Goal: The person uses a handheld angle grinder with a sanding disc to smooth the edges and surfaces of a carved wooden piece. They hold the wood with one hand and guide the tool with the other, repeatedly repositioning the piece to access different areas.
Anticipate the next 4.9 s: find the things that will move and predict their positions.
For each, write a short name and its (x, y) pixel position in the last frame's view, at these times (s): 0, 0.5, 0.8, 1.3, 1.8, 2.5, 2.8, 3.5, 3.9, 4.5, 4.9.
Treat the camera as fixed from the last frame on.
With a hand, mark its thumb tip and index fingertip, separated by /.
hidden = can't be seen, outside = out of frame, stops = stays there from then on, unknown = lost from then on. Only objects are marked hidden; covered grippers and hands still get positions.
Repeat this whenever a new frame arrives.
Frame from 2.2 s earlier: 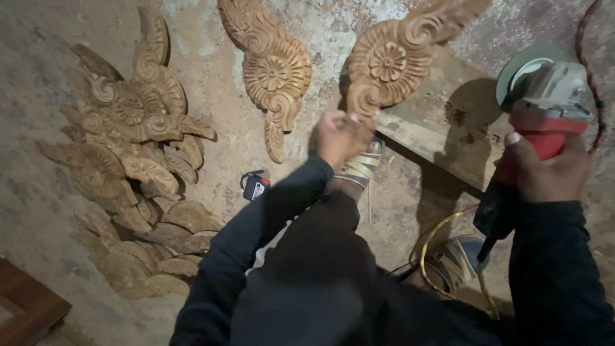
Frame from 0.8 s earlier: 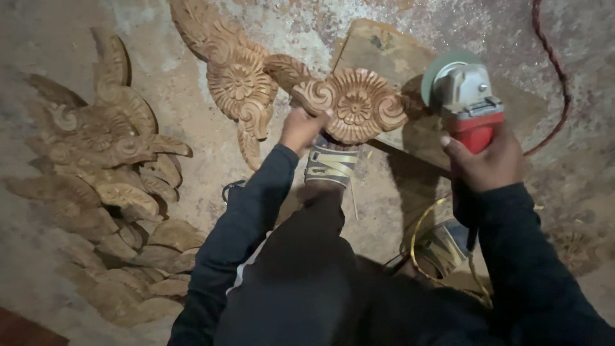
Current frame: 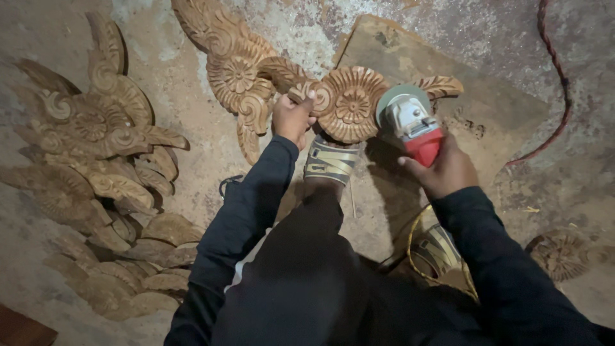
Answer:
red angle grinder: (421, 140) (431, 147) (470, 144) (526, 130) (579, 124) (565, 148) (577, 139) (554, 135) (530, 152) (560, 162) (592, 140)
carved wooden piece: (352, 103) (351, 103) (353, 100) (353, 100) (383, 83) (380, 101) (382, 102) (376, 97) (396, 84) (397, 109) (397, 105)
left hand: (313, 94)/(307, 96) (312, 94)/(307, 96) (307, 88)/(306, 89) (273, 48)/(280, 60) (309, 101)/(303, 82) (306, 161)/(302, 129) (301, 160)/(299, 133) (296, 149)/(299, 134) (312, 149)/(306, 133) (305, 147)/(300, 133) (303, 144)/(301, 129)
right hand: (404, 161)/(437, 132) (414, 167)/(450, 138) (445, 158)/(480, 137) (500, 142)/(519, 127) (557, 139)/(553, 136) (553, 133)/(553, 120) (561, 136)/(555, 131) (546, 126)/(530, 123) (540, 122)/(526, 120) (565, 131)/(555, 126) (590, 139)/(578, 130)

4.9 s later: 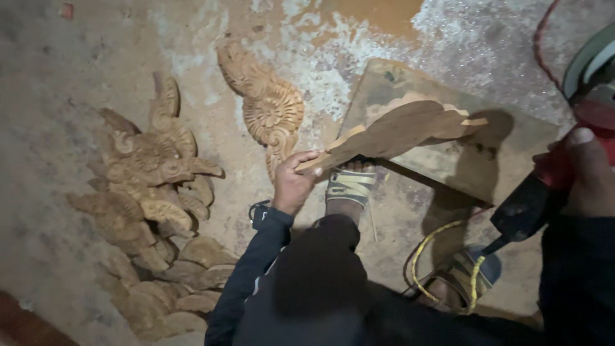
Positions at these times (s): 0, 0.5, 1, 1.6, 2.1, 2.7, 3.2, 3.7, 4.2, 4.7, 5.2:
red angle grinder: (581, 144) (585, 128) (592, 131) (585, 131) (592, 132) (603, 129) (609, 132) (600, 130) (609, 131) (580, 144) (584, 137)
carved wooden piece: (399, 130) (372, 122) (380, 125) (380, 125) (380, 125) (380, 125) (380, 125) (388, 131) (415, 147) (349, 96) (359, 136)
left hand: (319, 168)/(317, 155) (312, 171)/(307, 156) (337, 200)/(330, 187) (355, 201)/(350, 194) (361, 195)/(358, 193) (357, 195)/(356, 199) (321, 166)/(308, 160) (365, 130)/(354, 116) (386, 159)/(381, 144) (329, 116)/(328, 100) (351, 184)/(344, 176)
right hand: (578, 143)/(569, 138) (561, 135)/(574, 124) (566, 134)/(579, 124) (557, 133)/(567, 128) (564, 134)/(577, 128) (574, 132)/(590, 122) (580, 134)/(592, 123) (574, 136)/(588, 123) (580, 132)/(592, 127) (568, 139)/(562, 140) (563, 144)/(569, 134)

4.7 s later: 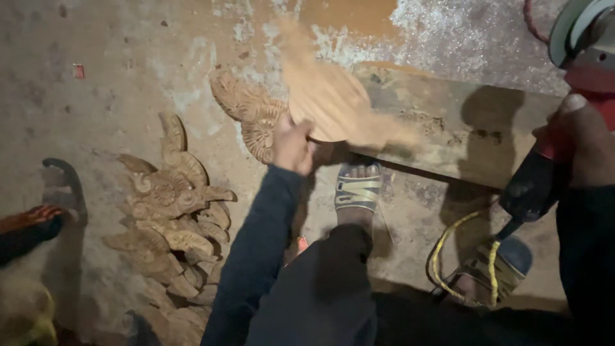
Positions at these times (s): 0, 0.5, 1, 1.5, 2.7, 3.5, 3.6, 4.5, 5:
red angle grinder: (581, 106) (577, 100) (572, 99) (538, 111) (408, 163) (409, 164) (414, 164) (416, 164) (411, 168)
carved wooden piece: (329, 99) (351, 135) (352, 124) (342, 114) (333, 151) stops
left hand: (313, 123)/(310, 107) (351, 184)/(344, 177) (333, 155)/(343, 133) (334, 135)/(326, 118) (330, 167)/(315, 158) (328, 170)/(317, 159) (327, 170)/(317, 158) (322, 165)/(310, 158) (321, 167)/(309, 159)
right hand: (566, 103)/(562, 105) (554, 112)/(562, 100) (540, 108)/(556, 98) (505, 125)/(527, 111) (396, 189)/(426, 149) (399, 190)/(428, 151) (403, 190)/(433, 153) (403, 191)/(432, 152) (399, 195)/(424, 160)

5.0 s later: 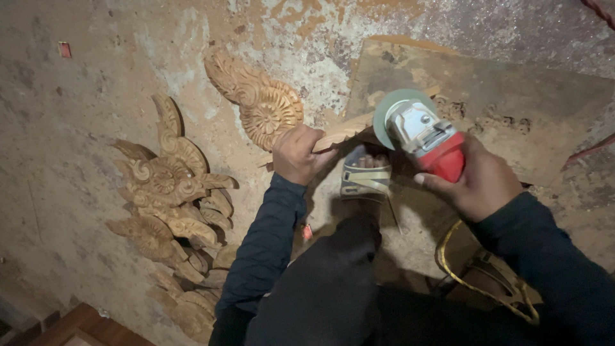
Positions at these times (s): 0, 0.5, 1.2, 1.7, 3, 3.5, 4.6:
red angle grinder: (436, 150) (460, 133) (439, 139) (453, 137) (449, 141) (475, 133) (443, 150)
right hand: (421, 181)/(452, 141) (442, 161)/(461, 127) (427, 170)/(448, 142) (437, 166)/(468, 127) (432, 172)/(459, 134) (452, 163)/(488, 129) (427, 180)/(454, 139)

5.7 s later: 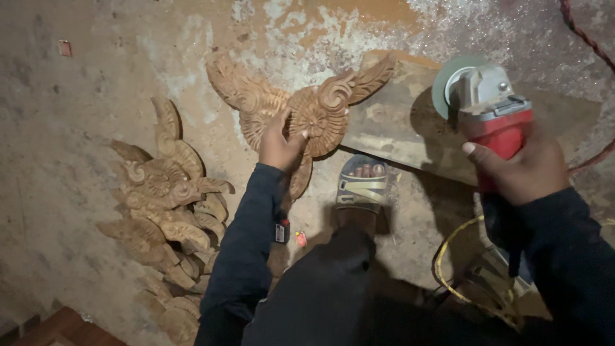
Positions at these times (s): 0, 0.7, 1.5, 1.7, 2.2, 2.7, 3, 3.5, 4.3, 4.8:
red angle grinder: (496, 127) (495, 119) (500, 116) (498, 117) (503, 110) (499, 111) (471, 128) (453, 138) (418, 142) (432, 140)
carved wooden piece: (317, 120) (314, 114) (320, 111) (318, 110) (314, 121) (323, 132) (321, 149) (334, 142) (331, 151) (332, 150)
left hand: (305, 132)/(289, 108) (291, 187)/(294, 190) (299, 121)/(285, 97) (316, 115)/(297, 77) (315, 113)/(295, 98) (310, 148)/(297, 136) (299, 162)/(290, 148) (320, 158)/(312, 146) (321, 165)/(312, 153) (319, 166)/(311, 154)
right hand: (470, 149)/(500, 125) (469, 147)/(494, 131) (471, 145)/(510, 113) (468, 146)/(508, 112) (470, 140)/(513, 106) (466, 140)/(511, 106) (443, 154)/(482, 118) (433, 163)/(466, 131) (404, 169)/(433, 136) (421, 169)/(454, 138)

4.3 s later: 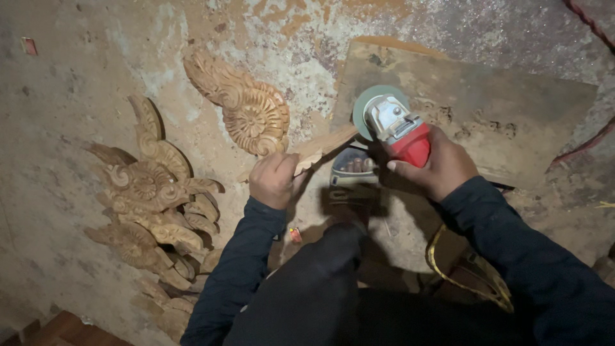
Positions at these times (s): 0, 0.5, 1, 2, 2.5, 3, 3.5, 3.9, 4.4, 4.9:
red angle grinder: (406, 138) (420, 136) (445, 128) (409, 140) (422, 138) (449, 131) (416, 138) (407, 140) (432, 136) (475, 122)
carved wooden piece: (317, 151) (318, 150) (318, 147) (317, 149) (319, 148) (319, 147) (319, 150) (318, 153) (320, 150) (302, 154)
left hand: (307, 167)/(296, 157) (305, 168)/(295, 157) (304, 162)/(294, 153) (308, 161)/(295, 152) (306, 164)/(293, 154) (302, 162)/(293, 154) (305, 167)/(298, 159) (303, 166)/(297, 159) (309, 168)/(298, 160) (312, 184)/(315, 170)
right hand: (393, 167)/(420, 131) (409, 165)/(442, 132) (428, 158)/(467, 126) (397, 172)/(423, 138) (412, 170)/(445, 138) (434, 162)/(472, 127) (403, 168)/(430, 130) (395, 171)/(420, 137) (418, 165)/(451, 129) (450, 151)/(483, 120)

